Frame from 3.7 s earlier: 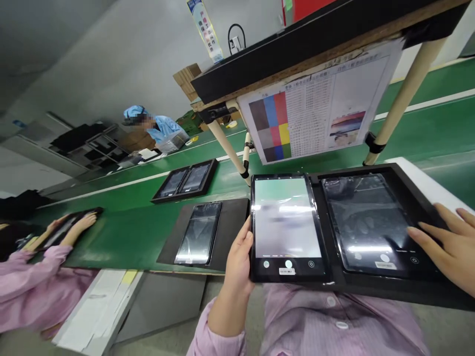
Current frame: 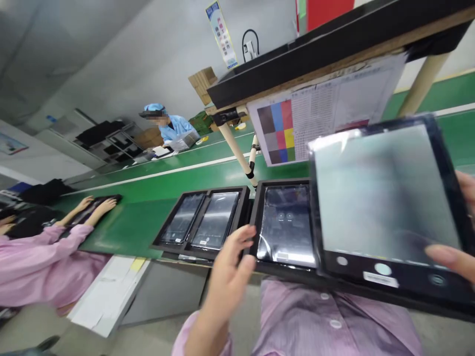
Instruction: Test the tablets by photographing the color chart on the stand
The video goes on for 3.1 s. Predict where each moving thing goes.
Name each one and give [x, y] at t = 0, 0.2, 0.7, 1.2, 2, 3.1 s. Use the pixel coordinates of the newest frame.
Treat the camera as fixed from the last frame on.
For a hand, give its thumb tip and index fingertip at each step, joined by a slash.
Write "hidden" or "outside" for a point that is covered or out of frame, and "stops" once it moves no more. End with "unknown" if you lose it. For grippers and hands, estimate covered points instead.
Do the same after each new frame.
black tablet with white sticker: hidden [320, 200] [322, 194] [319, 194] [329, 215] [370, 226]
left hand: [244, 253]/[243, 231] [311, 272]/[270, 214] [318, 262]/[257, 223] [323, 260]/[257, 225] [277, 240]/[269, 219] [282, 218]/[287, 208]

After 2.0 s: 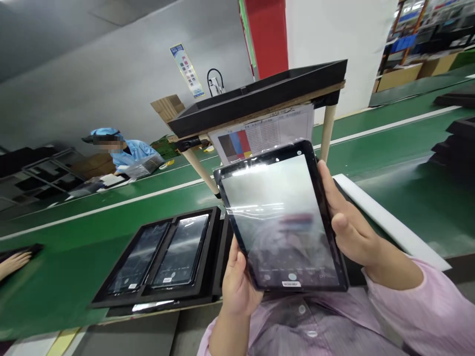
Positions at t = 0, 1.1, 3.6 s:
black tablet with white sticker: [225, 273] [225, 273] [409, 223]
black tablet with white sticker: [278, 220] [317, 224] outside
black two-slot foam tray: [297, 252] [297, 252] outside
left hand: [240, 252]/[232, 233] [248, 231]/[253, 221] [341, 231]/[342, 223]
right hand: [333, 217]/[322, 165] [322, 227]/[312, 221] unknown

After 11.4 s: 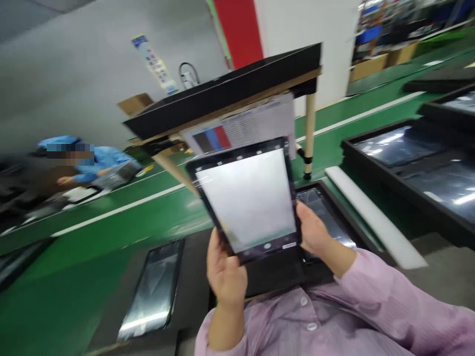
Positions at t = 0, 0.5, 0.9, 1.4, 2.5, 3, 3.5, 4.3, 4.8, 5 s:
black tablet with white sticker: [249, 203] [249, 199] [243, 206] [236, 218] [248, 237] [255, 277] stops
black tablet with white sticker: [327, 220] [327, 220] [327, 220] [327, 220] [327, 220] [295, 221] [234, 216] [223, 216] [227, 212] [232, 220]
left hand: [227, 254]/[214, 231] [271, 244]/[211, 235] [275, 249]/[207, 242] [216, 248]/[218, 233] [232, 246]/[231, 239] [247, 255]/[254, 243] unknown
right hand: [294, 200]/[274, 204] [287, 204]/[275, 208] [285, 208]/[274, 213] [288, 213]/[268, 196] [319, 226]/[334, 231] [315, 222]/[323, 200] [293, 243]/[292, 202] [287, 212]/[269, 227] [291, 210]/[261, 219] [294, 213]/[264, 211]

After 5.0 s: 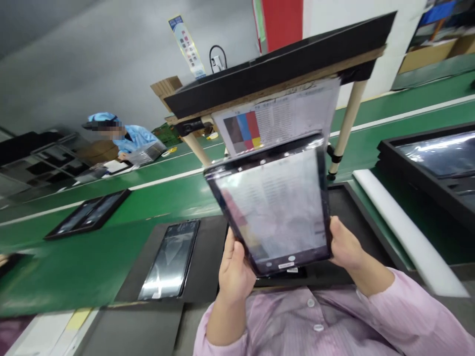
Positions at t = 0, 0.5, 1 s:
black tablet with white sticker: [273, 211] [292, 227] [340, 232]
left hand: [236, 241]/[234, 223] [261, 234]/[258, 220] [313, 219]/[308, 212]
right hand: [333, 214]/[293, 207] [341, 205]/[333, 166] [390, 191]/[372, 179]

